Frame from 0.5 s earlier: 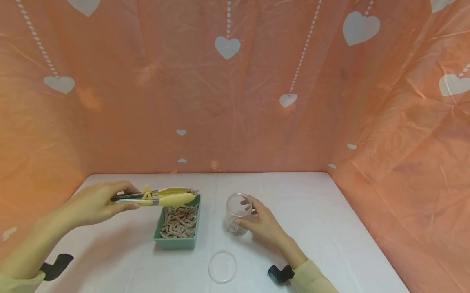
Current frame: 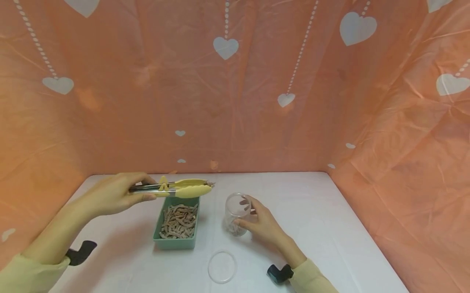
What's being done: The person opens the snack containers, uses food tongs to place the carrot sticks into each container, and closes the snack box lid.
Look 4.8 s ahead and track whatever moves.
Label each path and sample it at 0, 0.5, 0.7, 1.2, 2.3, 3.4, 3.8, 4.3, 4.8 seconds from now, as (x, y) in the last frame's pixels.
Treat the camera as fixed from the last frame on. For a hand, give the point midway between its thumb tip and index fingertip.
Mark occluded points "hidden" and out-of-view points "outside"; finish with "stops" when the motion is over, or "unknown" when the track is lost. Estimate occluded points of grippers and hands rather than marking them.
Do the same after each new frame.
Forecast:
yellow-tipped metal tongs: (170, 189) (191, 185) (199, 186) (208, 193) (207, 199) (170, 194) (157, 201) (155, 210) (159, 206)
bunch of brown carrot sticks: (207, 185) (228, 181) (237, 182) (245, 189) (245, 201) hidden hidden hidden hidden
left hand: (153, 193) (173, 189) (182, 190) (191, 197) (191, 203) (155, 199) (142, 204) (140, 211) (147, 207)

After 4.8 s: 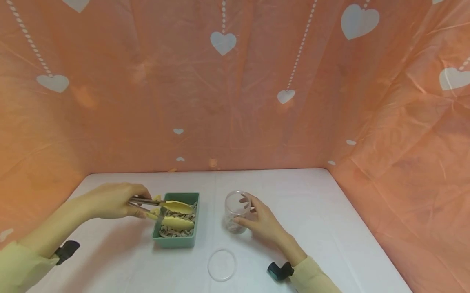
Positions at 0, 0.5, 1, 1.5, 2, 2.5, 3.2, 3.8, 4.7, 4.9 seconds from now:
yellow-tipped metal tongs: (159, 210) (160, 207) (160, 208) (158, 208) (154, 206) (150, 201) (156, 196) (170, 198) (197, 196) (201, 195)
bunch of brown carrot sticks: hidden hidden (187, 212) (187, 210) (187, 206) (187, 198) (196, 193) (212, 195) (236, 196) (240, 196)
left hand: (146, 211) (147, 210) (146, 210) (144, 211) (140, 209) (133, 205) (138, 200) (152, 202) (180, 197) (185, 196)

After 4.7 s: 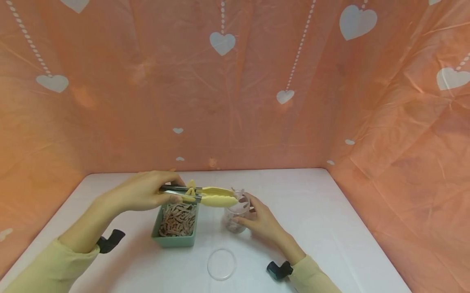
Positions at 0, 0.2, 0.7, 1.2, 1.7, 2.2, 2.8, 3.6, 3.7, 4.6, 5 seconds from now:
yellow-tipped metal tongs: (198, 195) (202, 194) (205, 194) (207, 194) (205, 193) (180, 190) (150, 198) (143, 211) (143, 211) (150, 212) (149, 215)
bunch of brown carrot sticks: (236, 195) (240, 195) (241, 198) (241, 204) hidden hidden hidden hidden hidden hidden hidden
left hand: (180, 196) (185, 195) (190, 196) (192, 196) (189, 195) (163, 193) (135, 201) (128, 210) (129, 209) (134, 214) (133, 216)

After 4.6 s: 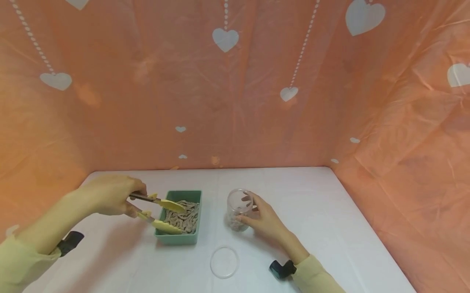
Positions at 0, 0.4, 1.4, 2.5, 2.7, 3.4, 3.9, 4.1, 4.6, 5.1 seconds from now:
yellow-tipped metal tongs: (153, 210) (152, 212) (151, 210) (156, 194) (159, 191) (178, 180) (199, 179) (206, 181) (212, 186) (212, 190)
bunch of brown carrot sticks: hidden hidden (181, 219) (190, 198) (193, 195) (213, 186) (234, 186) (240, 188) (242, 195) (242, 202)
left hand: (138, 211) (136, 214) (133, 212) (139, 196) (142, 193) (160, 184) (182, 181) (188, 183) (195, 189) (196, 192)

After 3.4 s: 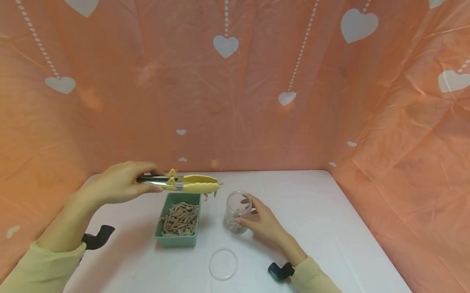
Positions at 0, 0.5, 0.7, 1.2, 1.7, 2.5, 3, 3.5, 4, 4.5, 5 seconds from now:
yellow-tipped metal tongs: (178, 182) (199, 181) (206, 183) (211, 188) (212, 192) (211, 193) (196, 195) (172, 200) (158, 203) (158, 212) (159, 215)
bunch of brown carrot sticks: (213, 188) (234, 188) (239, 191) (241, 197) (241, 204) hidden hidden hidden hidden hidden hidden
left hand: (161, 185) (182, 183) (188, 185) (195, 191) (195, 194) (194, 196) (179, 197) (155, 202) (140, 206) (142, 214) (143, 217)

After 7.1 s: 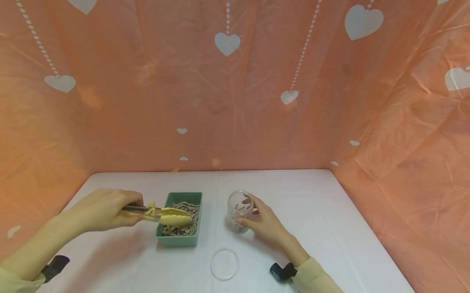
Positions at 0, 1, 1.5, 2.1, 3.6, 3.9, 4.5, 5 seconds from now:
yellow-tipped metal tongs: (156, 214) (178, 192) (203, 188) (211, 188) (157, 207) (150, 213) (155, 215) (159, 215)
bunch of brown carrot sticks: (184, 216) (209, 191) (238, 189) (244, 192) hidden hidden hidden hidden
left hand: (138, 217) (160, 197) (185, 191) (194, 191) (138, 211) (132, 216) (139, 214) (145, 215)

